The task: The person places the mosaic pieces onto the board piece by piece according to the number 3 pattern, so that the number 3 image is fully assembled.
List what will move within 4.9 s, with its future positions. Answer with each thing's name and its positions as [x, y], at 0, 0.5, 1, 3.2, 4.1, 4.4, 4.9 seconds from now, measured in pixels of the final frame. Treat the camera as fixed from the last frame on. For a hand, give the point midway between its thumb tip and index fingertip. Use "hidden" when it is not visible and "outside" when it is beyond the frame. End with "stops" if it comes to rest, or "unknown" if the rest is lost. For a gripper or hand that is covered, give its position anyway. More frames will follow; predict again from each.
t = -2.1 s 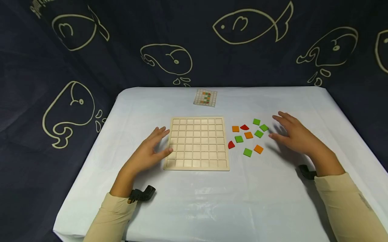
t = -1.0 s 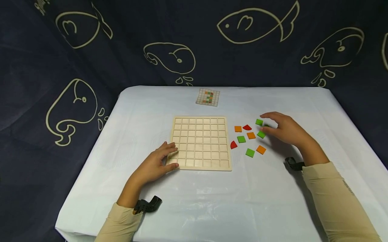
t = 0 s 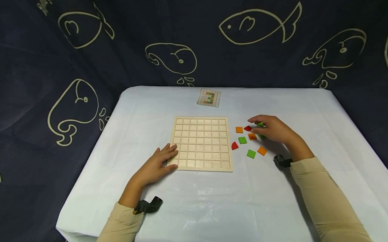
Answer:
orange square tile: [239, 130] [239, 130] [239, 130] [240, 130] [235, 126] [228, 123] [214, 121]
right hand: [251, 127] [245, 126] [242, 127] [240, 130] [236, 126] [229, 123] [214, 120]

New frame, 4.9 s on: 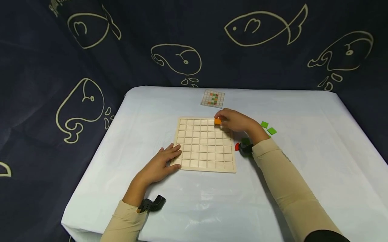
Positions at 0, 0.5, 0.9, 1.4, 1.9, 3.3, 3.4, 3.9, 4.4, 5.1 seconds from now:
orange square tile: [218, 122] [207, 123] [200, 122] [197, 126] stops
right hand: [218, 121] [206, 121] [200, 122] [197, 126] [197, 127] [197, 128] [197, 128] [197, 128] [197, 127] [199, 123]

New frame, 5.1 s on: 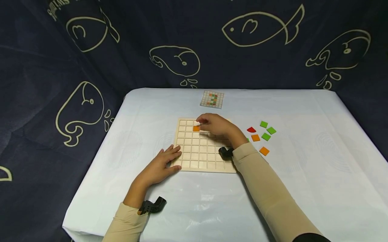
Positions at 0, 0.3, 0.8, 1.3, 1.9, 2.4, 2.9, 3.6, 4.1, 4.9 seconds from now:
green square tile: [264, 124] [264, 124] [264, 124] [264, 124] [264, 124] [264, 124] [264, 124] [264, 124] [263, 125] [256, 120]
right hand: [198, 124] [210, 120] [239, 118] [263, 120] [266, 124] [266, 125] [265, 126] [265, 125] [265, 125] [258, 120]

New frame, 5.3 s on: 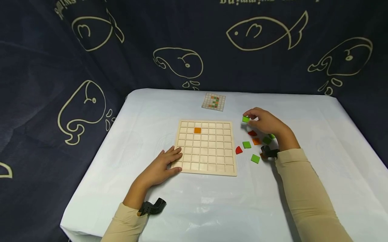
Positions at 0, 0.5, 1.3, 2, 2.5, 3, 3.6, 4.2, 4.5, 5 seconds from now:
green square tile: [246, 119] [224, 119] [207, 129] [205, 131] stops
right hand: [248, 119] [225, 119] [207, 127] [204, 131] [204, 131] [204, 131] [209, 128] [237, 126] [250, 127] [254, 134]

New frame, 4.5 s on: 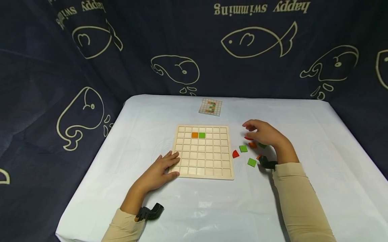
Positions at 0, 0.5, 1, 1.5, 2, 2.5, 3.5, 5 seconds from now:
red quarter-circle tile: [248, 138] [249, 137] [249, 137] [248, 136] [248, 136] [248, 136] [249, 136] [231, 129]
right hand: [245, 131] [249, 137] [250, 138] [250, 136] [250, 136] [248, 137] [249, 137] [231, 130]

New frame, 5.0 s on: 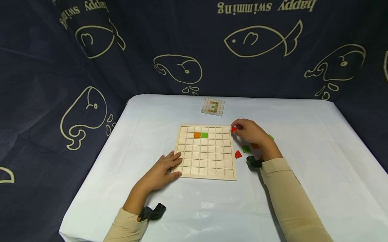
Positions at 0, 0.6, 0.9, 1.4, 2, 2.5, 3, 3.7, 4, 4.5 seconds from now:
red quarter-circle tile: [234, 129] [219, 130] [214, 131] [211, 134] stops
right hand: [234, 130] [218, 130] [213, 132] [210, 136] [210, 136] [212, 133] [235, 130] [270, 134] [271, 137] [272, 139]

